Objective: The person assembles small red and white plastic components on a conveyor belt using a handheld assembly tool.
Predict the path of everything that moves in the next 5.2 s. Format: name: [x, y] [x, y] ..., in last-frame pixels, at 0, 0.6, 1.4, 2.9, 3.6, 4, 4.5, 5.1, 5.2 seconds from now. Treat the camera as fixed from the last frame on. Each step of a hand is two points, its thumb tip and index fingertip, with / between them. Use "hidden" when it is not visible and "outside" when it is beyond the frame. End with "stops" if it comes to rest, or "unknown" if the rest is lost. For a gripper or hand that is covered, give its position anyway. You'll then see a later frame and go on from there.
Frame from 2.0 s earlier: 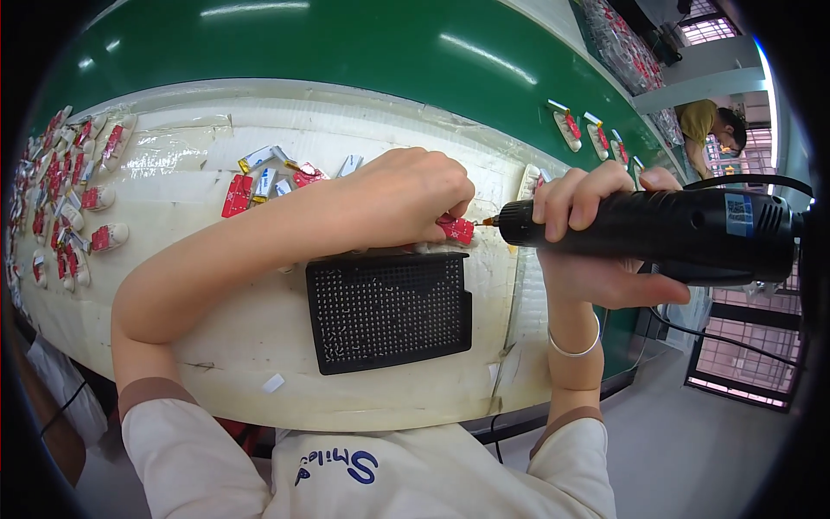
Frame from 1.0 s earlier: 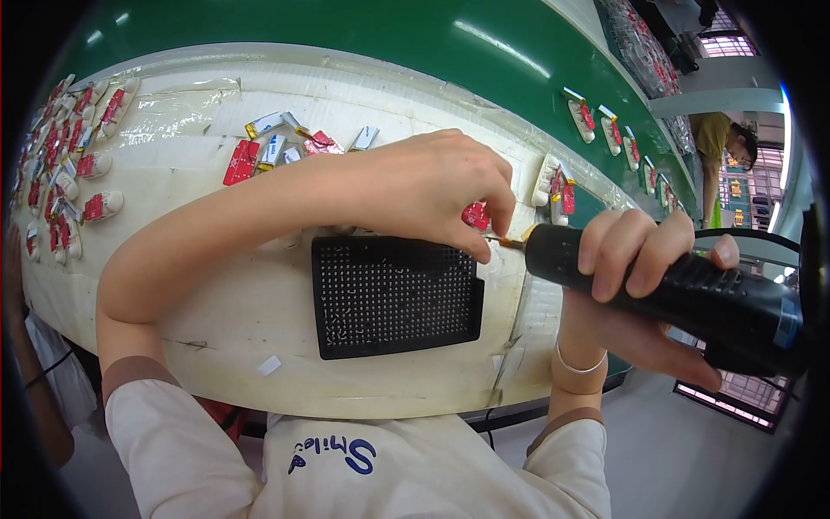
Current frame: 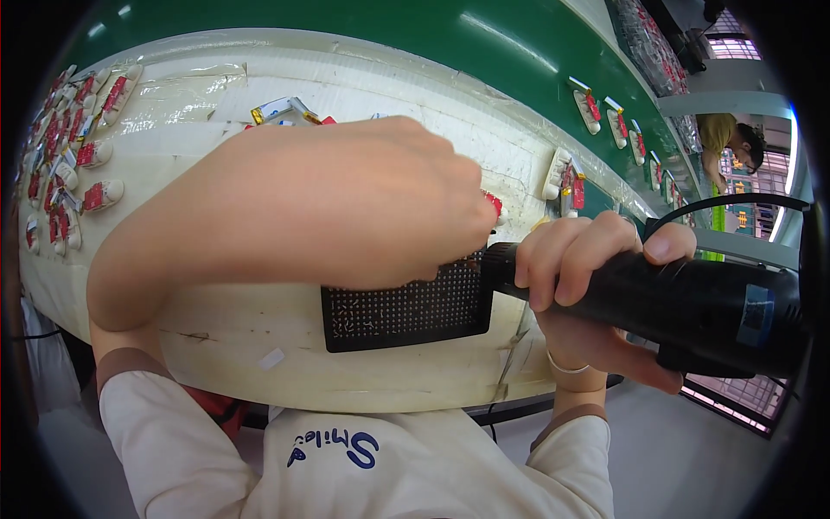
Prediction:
black electric screwdriver: [655, 296] [665, 313] [662, 240] [655, 257] [702, 292] [687, 239] [678, 224] [677, 257] [678, 275]
red and white plastic component: [493, 205] [488, 207] [481, 208] hidden [561, 129] [508, 200] [501, 197] stops
left hand: [389, 254]/[397, 240] [460, 266]/[455, 257] [448, 201]/[450, 197] [552, 137]/[558, 144] [543, 120]/[547, 111] [477, 202]/[480, 185] [474, 201]/[475, 187] [490, 206]/[491, 189] [494, 229]/[492, 212]
right hand: [670, 420]/[664, 244] [687, 446]/[704, 268] [690, 374]/[699, 179] [684, 389]/[678, 198] [713, 429]/[760, 263] [703, 367]/[714, 182] [701, 342]/[689, 158] [712, 394]/[739, 206] [707, 428]/[753, 247]

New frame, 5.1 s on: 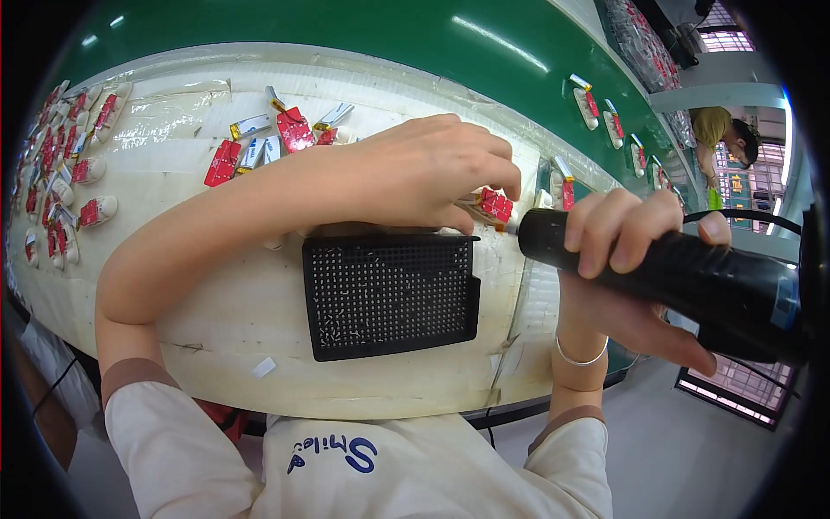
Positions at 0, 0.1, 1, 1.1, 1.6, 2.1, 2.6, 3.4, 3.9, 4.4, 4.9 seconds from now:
black electric screwdriver: [661, 270] [662, 288] [650, 275] [649, 278] [663, 248] [662, 209] [682, 229] [745, 300] [675, 221] [663, 191] hidden
red and white plastic component: [494, 206] [494, 206] [494, 206] [494, 206] [479, 212] [478, 211] [437, 171] hidden hidden hidden hidden
bunch of red and white components: [275, 143] [275, 143] [275, 143] [275, 143] [275, 143] [275, 143] [270, 155] [119, 205] stops
red and white plastic component: hidden hidden hidden hidden hidden hidden hidden hidden [560, 130] [518, 173] [526, 170]
left hand: [476, 216]/[476, 200] [480, 241]/[478, 223] [472, 207]/[489, 194] [479, 212]/[498, 197] [454, 210]/[458, 200] [453, 211]/[459, 201] [407, 174]/[419, 155] [450, 62]/[483, 39] [548, 137]/[548, 120] [524, 186]/[519, 152] [528, 180]/[526, 152]
right hand: [698, 402]/[726, 221] [692, 435]/[739, 263] [670, 395]/[667, 225] [668, 397]/[666, 227] [690, 388]/[716, 198] [683, 332]/[664, 144] [703, 329]/[690, 158] [748, 395]/[792, 297] [703, 292]/[682, 165] [667, 235]/[634, 150] [661, 206]/[617, 175]

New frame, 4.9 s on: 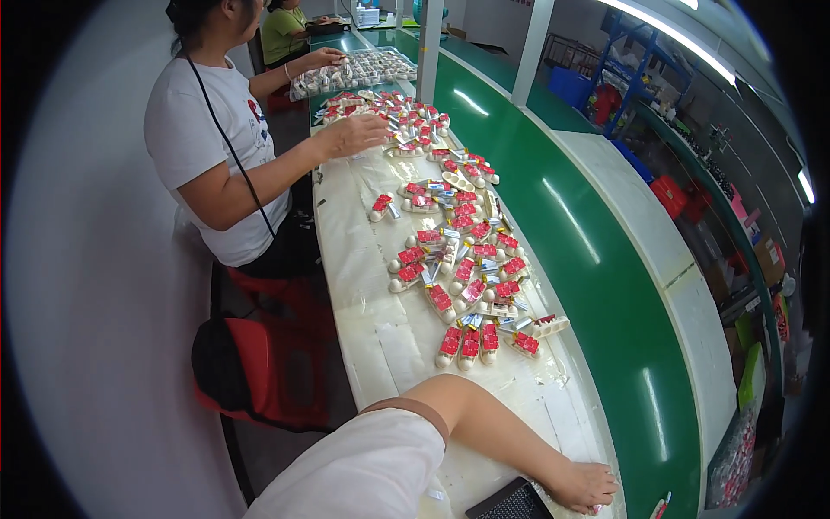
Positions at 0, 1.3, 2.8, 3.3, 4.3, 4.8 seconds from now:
red and white plastic component: [595, 507] [595, 500] [595, 500] [595, 500] [570, 513] [570, 516]
red and white plastic component: hidden hidden [653, 501] [617, 489] [587, 507] [587, 507]
left hand: [582, 514]/[597, 500] [622, 435]/[631, 414] [645, 496]/[660, 497] [606, 497]/[620, 486] [555, 511]/[575, 508] [555, 510]/[572, 509]

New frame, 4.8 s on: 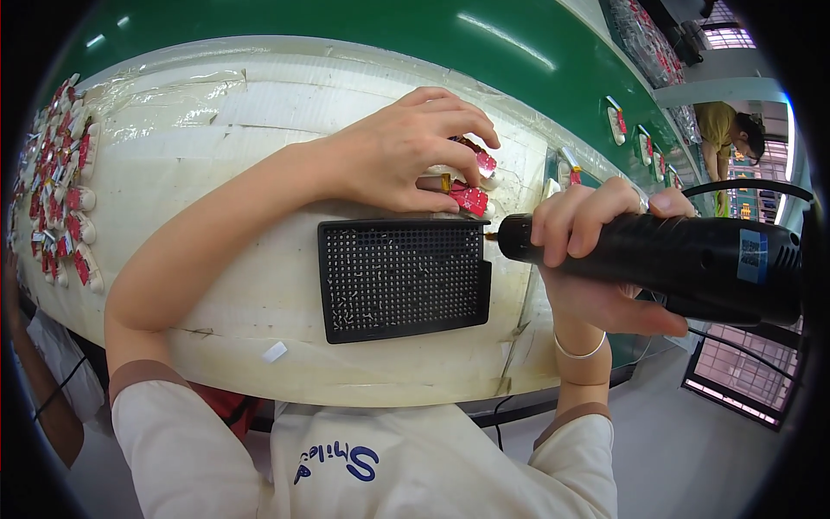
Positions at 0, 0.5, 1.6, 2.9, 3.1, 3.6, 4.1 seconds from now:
black electric screwdriver: [655, 254] [666, 272] [631, 213] [654, 247] [641, 212] [649, 208] [641, 260]
red and white plastic component: [468, 199] [473, 204] [467, 204] [470, 205] [464, 204] [472, 205] [397, 199]
left hand: [447, 203]/[467, 184] [457, 212]/[457, 190] [450, 207]/[466, 192] [453, 206]/[456, 191] [449, 207]/[457, 192] [454, 207]/[454, 190] [453, 165]/[457, 142]
right hand: [676, 375]/[670, 196] [691, 421]/[738, 220] [672, 346]/[650, 127] [696, 387]/[722, 194] [689, 347]/[687, 155] [699, 319]/[673, 136] [676, 389]/[680, 205]

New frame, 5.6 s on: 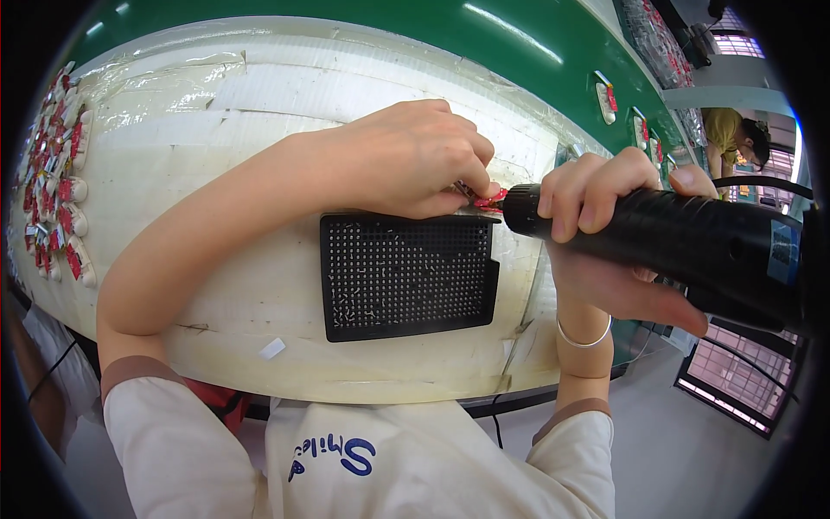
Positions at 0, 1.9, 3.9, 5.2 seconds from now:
black electric screwdriver: [659, 236] [665, 281] [686, 232] [693, 258]
red and white plastic component: [488, 199] [451, 202] [472, 188] [473, 178]
left hand: [457, 200]/[473, 196] [461, 200]/[447, 181] [474, 210]/[466, 178] [488, 203]/[490, 181]
right hand: [691, 364]/[699, 172] [691, 415]/[729, 239] [692, 352]/[701, 157] [698, 406]/[764, 218]

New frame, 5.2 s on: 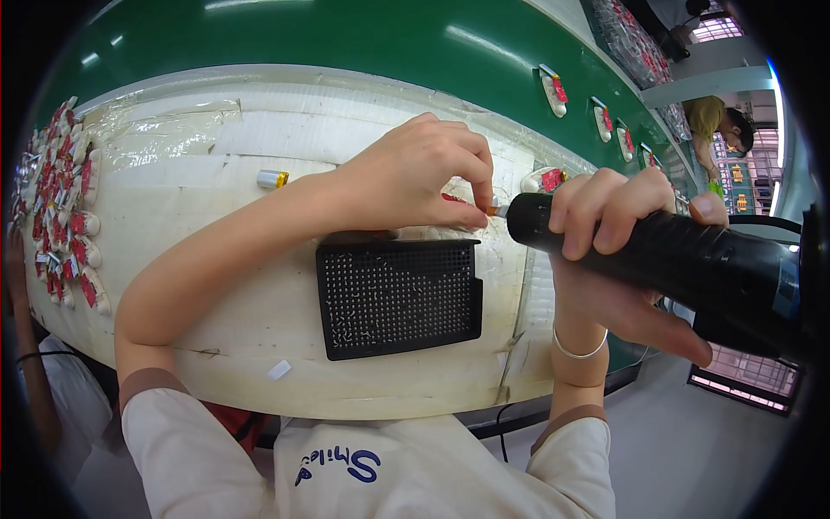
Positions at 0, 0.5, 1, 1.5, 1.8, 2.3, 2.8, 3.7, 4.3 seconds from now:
black electric screwdriver: [659, 253] [669, 256] [668, 246] [670, 224] [667, 213] [655, 199] [646, 286] [665, 256] [652, 218]
red and white plastic component: [454, 204] [455, 206] [450, 207] [452, 211] [454, 212] [457, 208] [426, 189] [373, 158] [373, 158]
red and white plastic component: [546, 182] [546, 182] [546, 182] hidden hidden hidden [540, 185] [469, 218] [471, 217]
left hand: [470, 225]/[470, 204] [469, 220]/[465, 213] [470, 225]/[473, 212] [460, 225]/[471, 200] [459, 227]/[467, 199] [462, 225]/[467, 200] [557, 191]/[565, 157] [462, 232]/[472, 208] [459, 232]/[465, 207]
right hand: [688, 395]/[723, 202] [689, 393]/[725, 198] [703, 373]/[725, 187] [675, 336]/[649, 164] [671, 319]/[632, 150] [681, 310]/[634, 133] [664, 392]/[650, 237] [682, 378]/[698, 196] [684, 316]/[648, 156]

